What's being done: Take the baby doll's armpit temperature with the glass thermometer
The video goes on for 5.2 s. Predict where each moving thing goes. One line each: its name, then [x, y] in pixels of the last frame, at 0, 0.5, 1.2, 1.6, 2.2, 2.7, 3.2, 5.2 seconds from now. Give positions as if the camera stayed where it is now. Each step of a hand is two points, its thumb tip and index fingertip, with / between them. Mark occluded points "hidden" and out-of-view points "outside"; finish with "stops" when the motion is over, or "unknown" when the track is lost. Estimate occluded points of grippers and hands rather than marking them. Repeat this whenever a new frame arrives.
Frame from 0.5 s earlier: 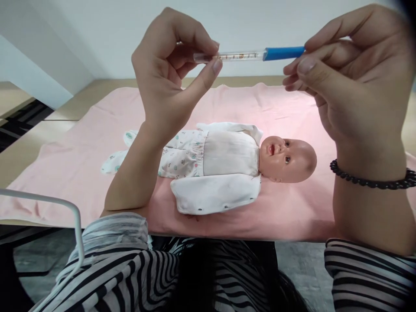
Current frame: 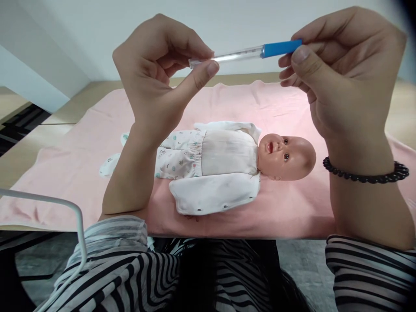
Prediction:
glass thermometer with blue cap: [246, 54] [245, 55] [247, 65] [242, 74] [291, 114] hidden hidden [268, 127]
white patterned baby garment: [214, 168] [214, 168] [214, 168] [214, 168] [214, 168] [213, 165] [209, 165] [195, 162]
left hand: [222, 77]/[212, 56] [199, 36]/[199, 55] [206, 43]/[201, 72] [219, 80]/[215, 68] [208, 126]/[196, 130] [201, 128]/[203, 114] [199, 121]/[203, 121] [210, 201]/[207, 214]
right hand: [297, 50]/[294, 41] [298, 44]/[293, 61] [300, 45]/[291, 73] [278, 77]/[284, 67] [295, 100]/[294, 98] [265, 118]/[259, 119] [274, 120]/[256, 122] [222, 192]/[221, 186]

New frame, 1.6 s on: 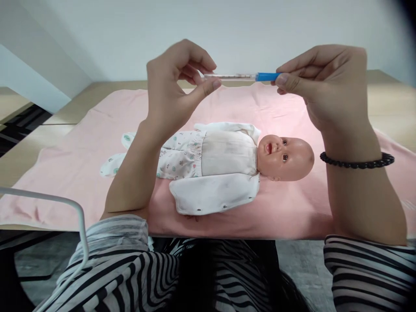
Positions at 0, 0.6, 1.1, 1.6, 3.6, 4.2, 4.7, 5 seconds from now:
glass thermometer with blue cap: [242, 77] [290, 116] hidden hidden [269, 129] stops
white patterned baby garment: [214, 169] [214, 169] [213, 166] [209, 165] [195, 163] [198, 170] [203, 171] [204, 171]
left hand: [219, 83]/[215, 71] [208, 127]/[197, 131] [201, 129]/[203, 116] [200, 122]/[203, 122] [210, 201]/[207, 214] [191, 139]/[200, 142] [239, 143]/[244, 151] [239, 154]/[244, 155]
right hand: [277, 81]/[282, 71] [294, 102]/[293, 100] [264, 120]/[259, 121] [273, 121]/[256, 124] [222, 193]/[221, 186] [251, 145]/[247, 146] [246, 165]/[243, 167] [251, 160]/[247, 164]

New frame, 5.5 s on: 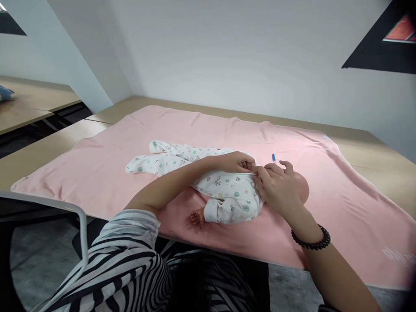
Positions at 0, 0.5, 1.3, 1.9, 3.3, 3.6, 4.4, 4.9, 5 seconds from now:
left hand: [255, 174]/[253, 175] [256, 171]/[257, 172] [252, 175]/[253, 175] [244, 177]/[249, 175] [234, 163]/[233, 167] [230, 162]/[233, 164] [233, 175]/[233, 175] stops
right hand: [264, 175]/[256, 171] [263, 174]/[256, 171] [256, 174]/[259, 177] [259, 171]/[260, 174] [237, 167]/[232, 162] [238, 172]/[234, 165] [238, 178]/[234, 176] unknown

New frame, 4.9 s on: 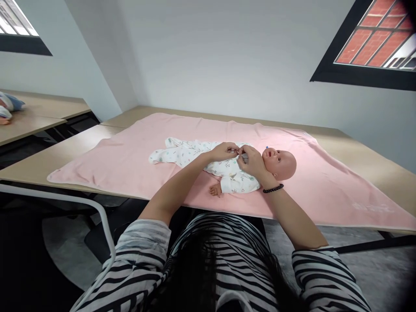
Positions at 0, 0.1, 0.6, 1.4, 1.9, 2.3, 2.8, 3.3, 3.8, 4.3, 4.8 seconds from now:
left hand: [237, 155]/[238, 156] [237, 156]/[239, 156] [240, 153]/[238, 154] [239, 150]/[239, 151] [239, 150]/[237, 152] [239, 149]/[236, 153] [238, 151]/[236, 153] [238, 151]/[236, 152] [238, 151]/[236, 150] [225, 151]/[224, 151] [228, 150]/[227, 152]

